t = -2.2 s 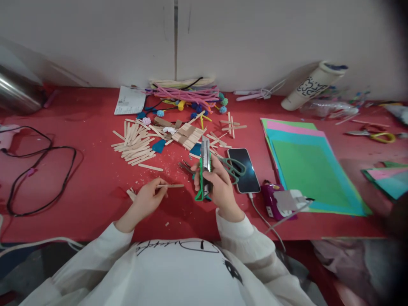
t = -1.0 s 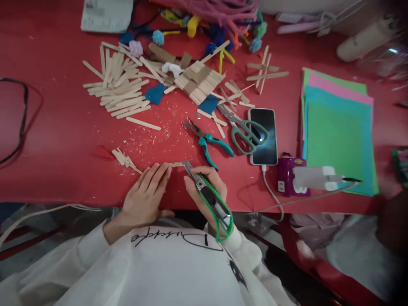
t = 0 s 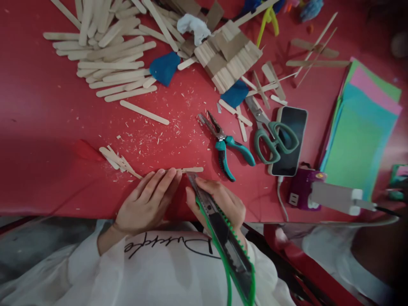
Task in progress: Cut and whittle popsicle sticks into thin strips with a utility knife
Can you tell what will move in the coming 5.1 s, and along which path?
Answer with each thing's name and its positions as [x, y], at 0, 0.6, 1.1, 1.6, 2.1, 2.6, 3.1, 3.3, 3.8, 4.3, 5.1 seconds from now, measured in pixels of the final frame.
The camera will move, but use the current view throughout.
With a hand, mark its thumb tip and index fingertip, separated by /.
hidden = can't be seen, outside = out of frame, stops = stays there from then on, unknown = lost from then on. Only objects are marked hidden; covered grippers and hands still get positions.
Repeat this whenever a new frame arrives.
green and black utility knife: [222, 235] [213, 242] [222, 247] [221, 241] [210, 241] [211, 241] [213, 239] [214, 243] [239, 229] [223, 231] [223, 242]
left hand: [170, 199]/[181, 176] [175, 207]/[180, 177] [175, 210]/[181, 176] [176, 209]/[180, 176] [171, 205]/[180, 178] [174, 209]/[180, 176] [178, 211]/[180, 176] [176, 209]/[179, 178] [171, 207]/[180, 176] [174, 211]/[179, 176] [175, 212]/[180, 179]
right hand: [191, 190]/[193, 186] [188, 190]/[188, 189] [191, 190]/[192, 190] [190, 188]/[192, 188] [187, 185]/[185, 190] [186, 192]/[188, 189] [189, 195]/[184, 189] [189, 192]/[182, 185] [200, 185]/[195, 177] [196, 199]/[202, 188] [199, 201]/[192, 193]

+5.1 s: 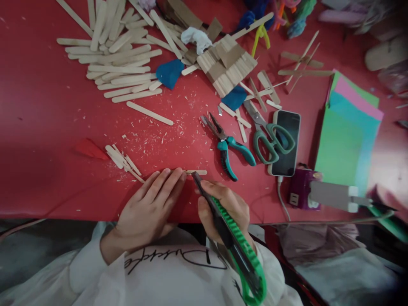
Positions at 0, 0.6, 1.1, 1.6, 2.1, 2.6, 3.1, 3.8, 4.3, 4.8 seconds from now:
green and black utility knife: [232, 238] [220, 235] [248, 211] [231, 230] [231, 232] [225, 238] [227, 233] [235, 228] [226, 234] [221, 236]
right hand: [205, 198]/[199, 189] [201, 194]/[192, 188] [211, 186]/[212, 181] [205, 198]/[206, 189] [204, 198]/[202, 189] [201, 194]/[193, 186] [201, 192]/[196, 186] [206, 197]/[207, 189] [203, 199]/[200, 188] [202, 194]/[193, 187]

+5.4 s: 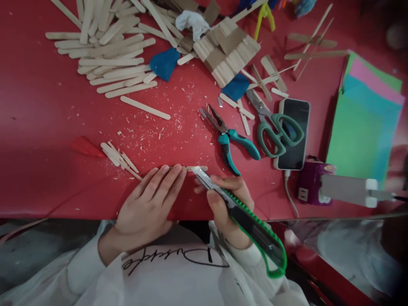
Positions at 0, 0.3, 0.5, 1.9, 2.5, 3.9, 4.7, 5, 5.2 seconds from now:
green and black utility knife: [245, 218] [236, 226] [234, 232] [221, 234] [246, 225] [246, 230] [258, 186] [247, 227] [241, 229]
right hand: [209, 191]/[212, 183] [206, 193]/[207, 185] [203, 194]/[202, 185] [197, 189]/[189, 186] [210, 191]/[214, 183] [203, 184]/[201, 180] [216, 174]/[216, 169] [208, 192]/[210, 184] [206, 193]/[205, 185]

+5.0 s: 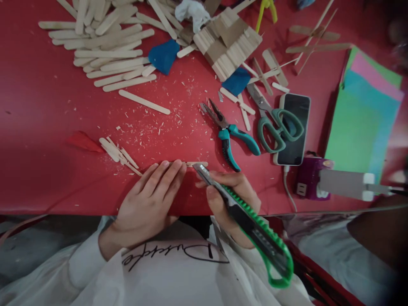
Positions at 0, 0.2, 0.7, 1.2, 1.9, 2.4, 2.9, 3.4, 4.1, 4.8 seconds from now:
green and black utility knife: [247, 221] [241, 223] [226, 235] [240, 223] [231, 225] [228, 231] [219, 237] [253, 203] [255, 213] [249, 222]
notched wooden popsicle stick: [187, 163] [188, 164] [188, 164] [188, 165] [188, 164] [188, 164] [187, 165] [188, 164] [178, 171] [180, 164]
left hand: [180, 205]/[183, 168] [179, 205]/[184, 168] [177, 203]/[185, 168] [179, 204]/[185, 171] [177, 205]/[183, 169] [178, 203]/[184, 168] [176, 204]/[185, 169] [178, 204]/[183, 168] [168, 163]/[176, 161] [160, 176]/[183, 166]
right hand: [208, 187]/[210, 179] [206, 188]/[205, 180] [202, 186]/[194, 182] [201, 181]/[197, 179] [202, 192]/[202, 183] [202, 189]/[197, 183] [197, 186]/[188, 183] [210, 177]/[211, 173] [222, 183]/[226, 174] [209, 188]/[215, 177]

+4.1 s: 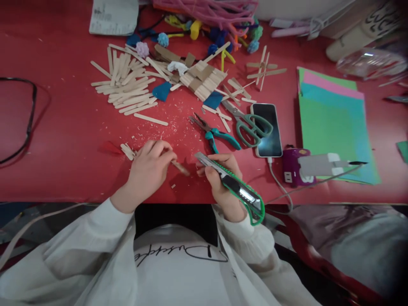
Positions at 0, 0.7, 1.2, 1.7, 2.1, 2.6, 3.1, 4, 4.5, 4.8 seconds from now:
green and black utility knife: [233, 184] [229, 190] [220, 189] [217, 191] [212, 191] [212, 192] [208, 192] [220, 183] [215, 187] [211, 189]
left hand: [168, 157]/[175, 158] [163, 167]/[180, 160] [167, 178]/[172, 164] [180, 193]/[176, 165] [180, 191]/[176, 165] stops
right hand: [207, 165]/[210, 160] [198, 171]/[201, 162] [192, 171]/[188, 162] [191, 170]/[187, 163] [189, 171]/[185, 164] [188, 170]/[183, 164] [185, 167]/[179, 162] [192, 166]/[188, 158] [189, 169]/[186, 163] [186, 169]/[182, 162]

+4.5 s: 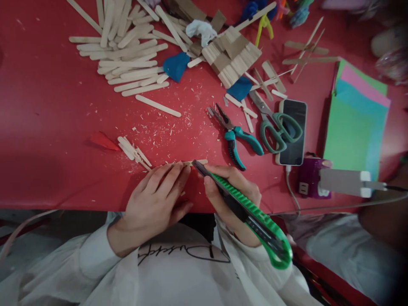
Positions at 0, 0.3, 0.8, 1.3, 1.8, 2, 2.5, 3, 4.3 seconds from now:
green and black utility knife: [246, 211] [243, 215] [249, 214] [247, 212] [246, 214] [246, 215] [245, 216] [246, 216] [332, 249]
left hand: [188, 197]/[188, 168] [188, 197]/[188, 168] [189, 197]/[188, 167] [188, 198]/[194, 174] [189, 207]/[196, 175] [187, 215]/[195, 176] [189, 213]/[194, 176] [186, 213]/[194, 178] [193, 208]/[204, 179]
right hand: [207, 179]/[205, 171] [204, 180]/[201, 171] [207, 178]/[205, 171] [210, 182]/[208, 174] [207, 185]/[204, 178] [207, 184]/[204, 177] [206, 185]/[202, 176] [207, 185]/[201, 178] [245, 203]/[253, 186]

